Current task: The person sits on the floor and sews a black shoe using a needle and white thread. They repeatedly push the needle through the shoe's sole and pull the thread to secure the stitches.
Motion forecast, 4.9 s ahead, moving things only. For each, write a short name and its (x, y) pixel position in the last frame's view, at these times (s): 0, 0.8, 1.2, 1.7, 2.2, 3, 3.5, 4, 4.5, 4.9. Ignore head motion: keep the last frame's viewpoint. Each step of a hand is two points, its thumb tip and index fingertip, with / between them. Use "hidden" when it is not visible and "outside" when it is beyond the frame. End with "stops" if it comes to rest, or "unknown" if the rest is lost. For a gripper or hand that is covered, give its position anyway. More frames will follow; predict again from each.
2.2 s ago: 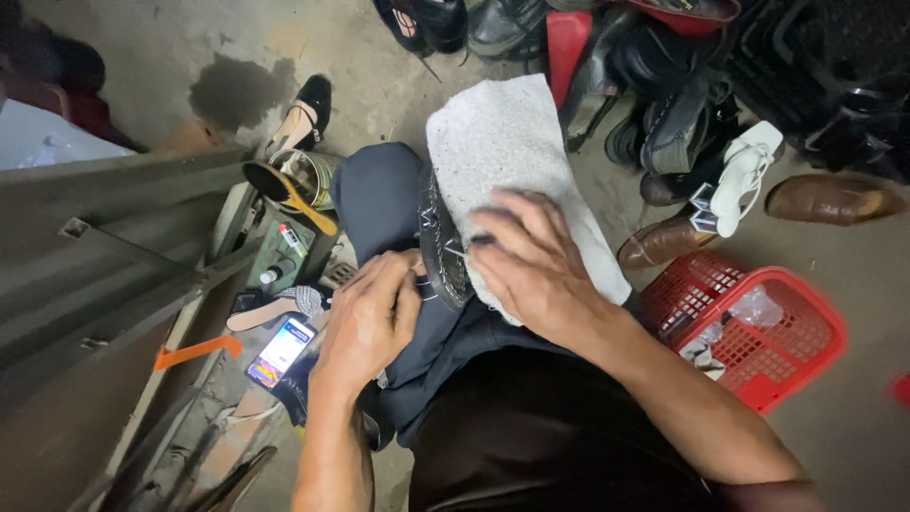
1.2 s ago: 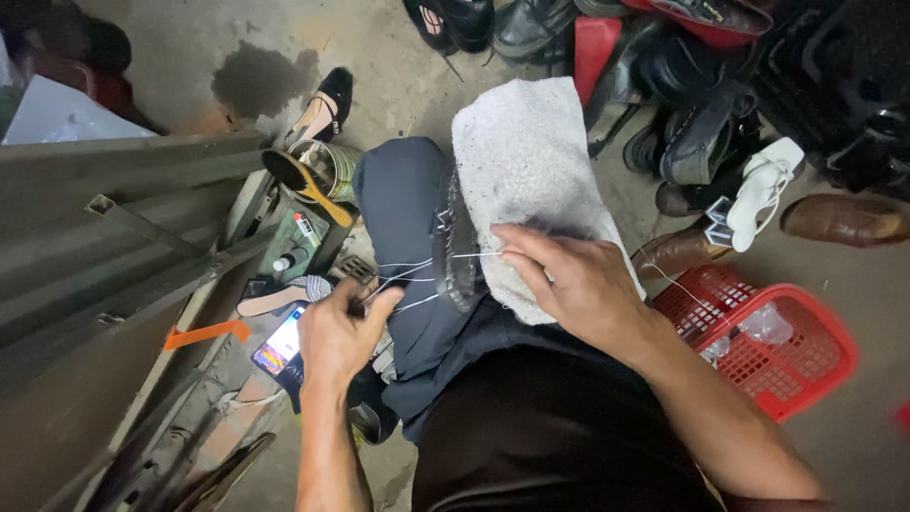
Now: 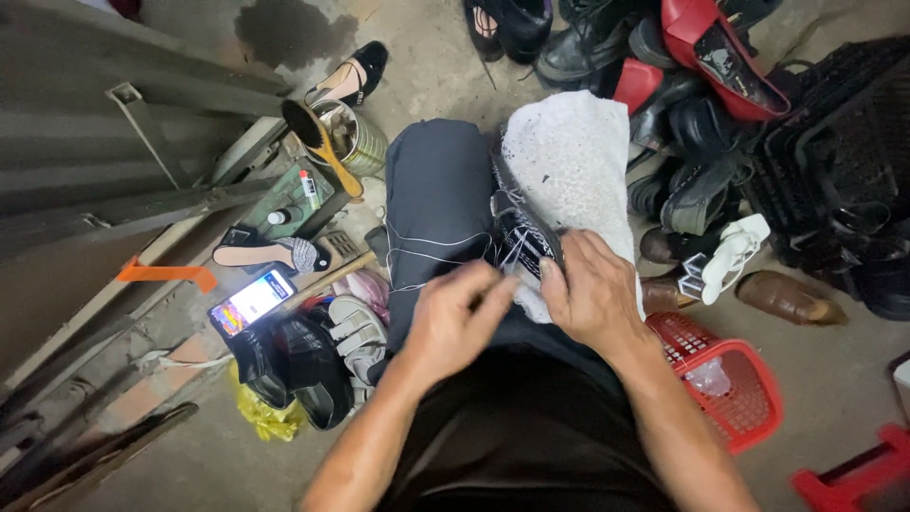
black sandal with white stitching: (523, 220) (538, 219) (542, 217) (532, 218) (519, 220) (540, 211) (559, 211) (560, 210) (551, 214) (544, 213)
wooden-handled sewing awl: (479, 296) (489, 301) (275, 367) (326, 325) (475, 271) (549, 268) (572, 248) (572, 246) hidden hidden
white thread: (441, 245) (488, 240) (428, 273) (444, 270) (446, 226) (476, 223) (534, 210) stops
left hand: (513, 283)/(501, 305) (521, 307)/(515, 302) (291, 365)/(285, 382) (344, 321)/(336, 318) (505, 268)/(510, 247) (555, 270)/(575, 244) (568, 270)/(589, 245) (565, 265)/(588, 246) (535, 256)/(564, 251) (524, 252)/(556, 244)
right hand: (540, 261)/(558, 264) (570, 257)/(582, 277) (575, 250)/(590, 267) (552, 264)/(582, 274) (710, 252)/(686, 286) (591, 262)/(597, 267) (611, 249)/(617, 268) (611, 248)/(616, 266) (575, 262)/(596, 281) (554, 257)/(575, 268)

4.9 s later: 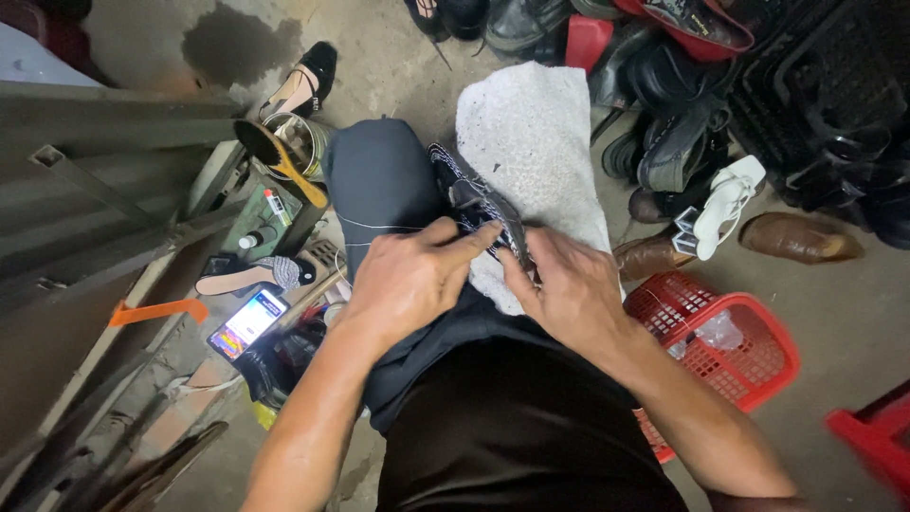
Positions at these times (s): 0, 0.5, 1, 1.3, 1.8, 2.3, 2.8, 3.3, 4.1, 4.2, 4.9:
black sandal with white stitching: (483, 208) (455, 219) (460, 220) (458, 221) (458, 224) (450, 220) (465, 224) (474, 214) (471, 219) (471, 214) (479, 206)
wooden-handled sewing awl: hidden hidden hidden hidden (342, 292) (391, 285) (417, 289) (425, 283) (436, 273) (439, 271) (380, 290)
white thread: (381, 228) (432, 246) (472, 235) (458, 238) (413, 252) (399, 249) (390, 245) (393, 247) (363, 245) (374, 242) (414, 280)
left hand: (465, 253)/(499, 239) (426, 254)/(434, 253) (448, 248)/(452, 247) (445, 246)/(446, 253) (385, 286)/(353, 303) (423, 273)/(420, 276) (453, 270)/(461, 270) (466, 281)/(444, 317) (462, 231)/(464, 233) (462, 266)/(459, 269) (295, 427)/(303, 436)
right hand: (498, 253)/(524, 260) (535, 217)/(532, 193) (511, 252)/(490, 241) (495, 249)/(467, 213) (508, 247)/(488, 240) (518, 300)/(495, 277) (480, 267)/(480, 231) (499, 252)/(508, 244) (505, 252)/(529, 266) (505, 250)/(528, 263) (514, 241)/(524, 229)

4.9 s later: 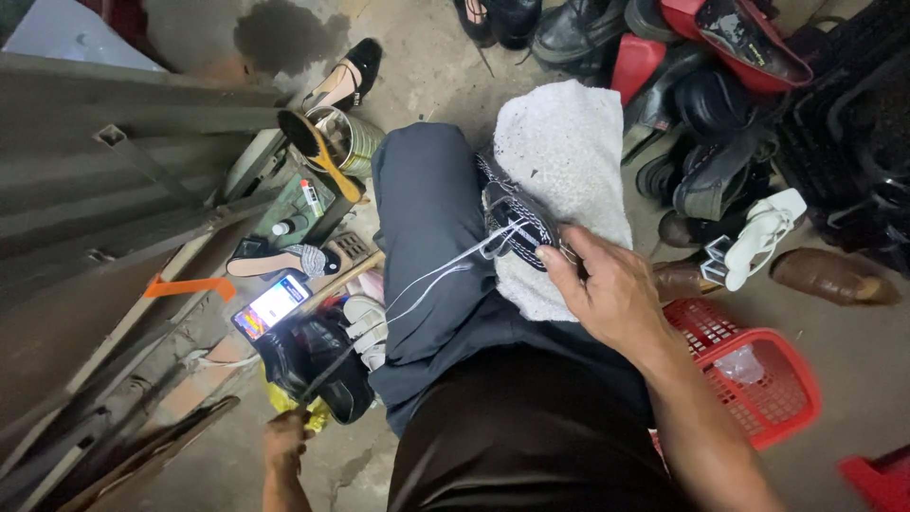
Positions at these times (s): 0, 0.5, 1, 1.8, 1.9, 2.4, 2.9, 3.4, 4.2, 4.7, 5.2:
black sandal with white stitching: (519, 220) (491, 228) (489, 219) (532, 216) (547, 221) (561, 219) (561, 219) (537, 221) (480, 238) (491, 236) (495, 236)
wooden-handled sewing awl: (409, 291) (372, 298) (467, 283) (521, 279) (529, 275) (572, 256) (573, 257) hidden hidden hidden hidden
white thread: (434, 279) (438, 269) (400, 296) (419, 285) (423, 283) (453, 275) (453, 275) (467, 266) (489, 252) (504, 276) (462, 281)
left hand: (306, 411)/(312, 420) (392, 281)/(388, 261) (496, 273)/(505, 251) (539, 275)/(552, 232) (525, 276)/(542, 238) (563, 285)/(584, 261) (559, 285)/(585, 261) (513, 271)/(551, 258) (423, 263)/(444, 253) (432, 259)/(455, 250) (447, 256)/(466, 252)
right hand: (548, 256)/(557, 245) (691, 245)/(650, 276) (519, 295)/(526, 230) (581, 262)/(607, 285) (603, 262)/(624, 286) (601, 250)/(608, 265) (599, 253)/(608, 266) (556, 261)/(584, 281) (622, 214)/(642, 191) (533, 302)/(515, 304) (508, 259)/(484, 229)

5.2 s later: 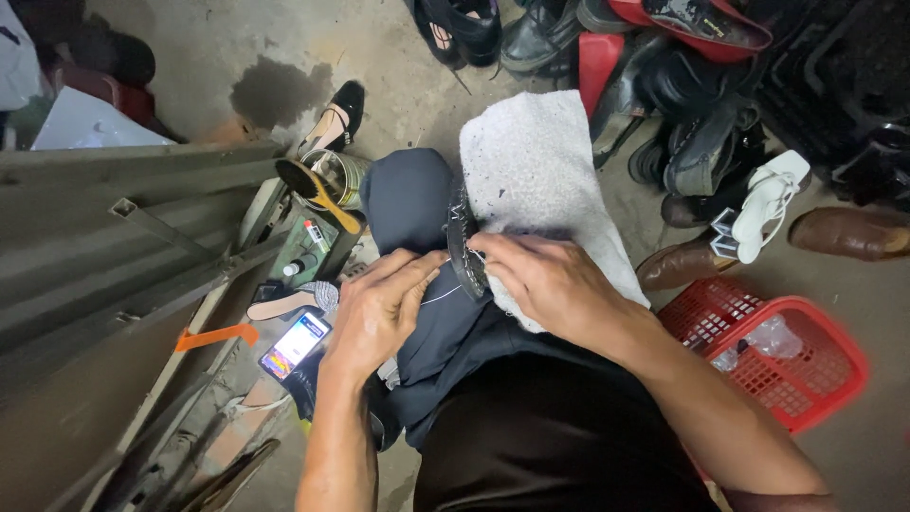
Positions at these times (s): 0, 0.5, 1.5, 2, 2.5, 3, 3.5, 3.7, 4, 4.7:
black sandal with white stitching: (464, 242) (458, 247) (503, 225) (497, 226) (487, 225) (487, 231) (502, 227) (509, 224) (525, 224) (530, 224)
wooden-handled sewing awl: hidden (414, 285) (460, 267) (484, 261) (475, 259) (475, 261) (458, 272) (473, 261) (487, 275) (511, 232)
white thread: (448, 290) (464, 255) (480, 249) (497, 249) (483, 252) (483, 254) (499, 243) (509, 239) (411, 305) (414, 300)
left hand: (431, 269)/(449, 263) (442, 276)/(417, 298) (471, 273)/(469, 262) (470, 271)/(491, 260) (493, 257)/(481, 273) (495, 259)/(468, 289) (479, 272)/(466, 258) (495, 265)/(485, 254) (523, 267)/(532, 256) (550, 239)/(536, 204)
right hand: (490, 263)/(463, 238) (491, 272)/(472, 228) (527, 258)/(524, 209) (526, 261)/(521, 213) (499, 270)/(495, 226) (504, 272)/(501, 226) (534, 253)/(532, 209) (551, 244)/(546, 199) (580, 238)/(572, 196) (567, 245)/(558, 213)

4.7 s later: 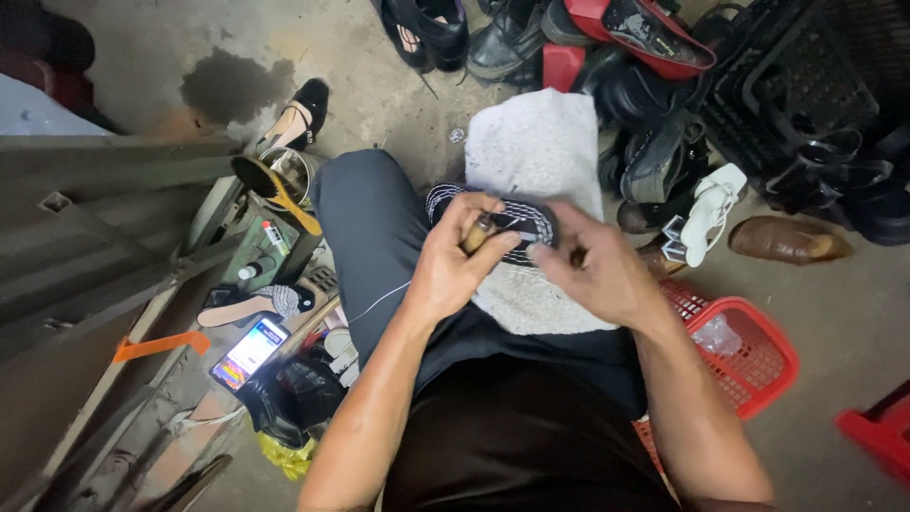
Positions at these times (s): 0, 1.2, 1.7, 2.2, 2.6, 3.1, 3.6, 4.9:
black sandal with white stitching: (498, 225) (476, 231) (480, 232) (483, 231) (485, 232) (475, 232) (436, 257) (496, 231)
wooden-handled sewing awl: (479, 232) (447, 243) (450, 243) (454, 241) (456, 238) (448, 255) (393, 307) (516, 264)
white thread: (381, 300) (616, 259) (363, 317) (586, 257) (582, 242) (518, 246) (465, 267) (418, 271)
left hand: (517, 239)/(504, 205) (474, 251)/(461, 228) (484, 247)/(470, 224) (486, 242)/(472, 231) (487, 239)/(473, 230) (471, 261)/(467, 255) (399, 310)/(412, 297) (499, 299)/(516, 272)
right hand: (534, 245)/(525, 213) (635, 229)/(660, 201) (534, 221)/(538, 230) (745, 242)/(701, 296) (659, 217)/(652, 260) (491, 282)/(512, 225) (488, 282)/(518, 301) (550, 260)/(570, 275)

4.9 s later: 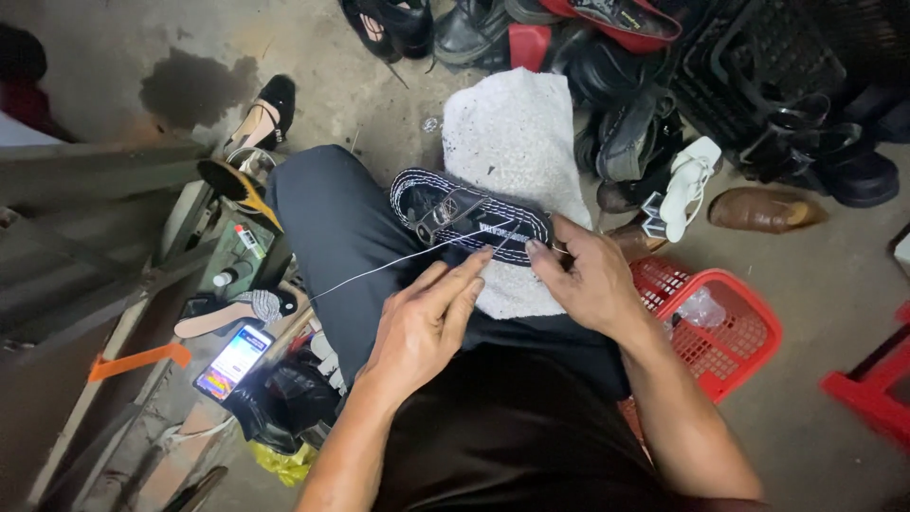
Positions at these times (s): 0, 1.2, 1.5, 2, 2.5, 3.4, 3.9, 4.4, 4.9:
black sandal with white stitching: (471, 218) (448, 216) (415, 239) (419, 236) (416, 237) (416, 238) (416, 238) (437, 232) (445, 223)
wooden-handled sewing awl: (491, 249) (405, 273) (385, 278) hidden hidden (327, 320) (355, 317) (388, 318) (397, 299)
white thread: (391, 263) (391, 263) (453, 248) (434, 253) (441, 289) (377, 279) (349, 291) (350, 291) (422, 250)
left hand: (476, 286)/(491, 257) (444, 270)/(474, 252) (379, 284)/(404, 268) (402, 268)/(417, 272) (403, 268)/(415, 272) (366, 321)/(333, 336) (379, 302)/(379, 320) (423, 301)/(427, 309) (432, 254)/(425, 267)
right hand: (527, 243)/(548, 257) (470, 264)/(500, 267) (559, 199)/(567, 207) (451, 252)/(451, 246) (460, 316)/(458, 323) (458, 289)/(452, 241) (513, 331)/(521, 344) (453, 276)/(481, 275) (481, 254)/(504, 268)

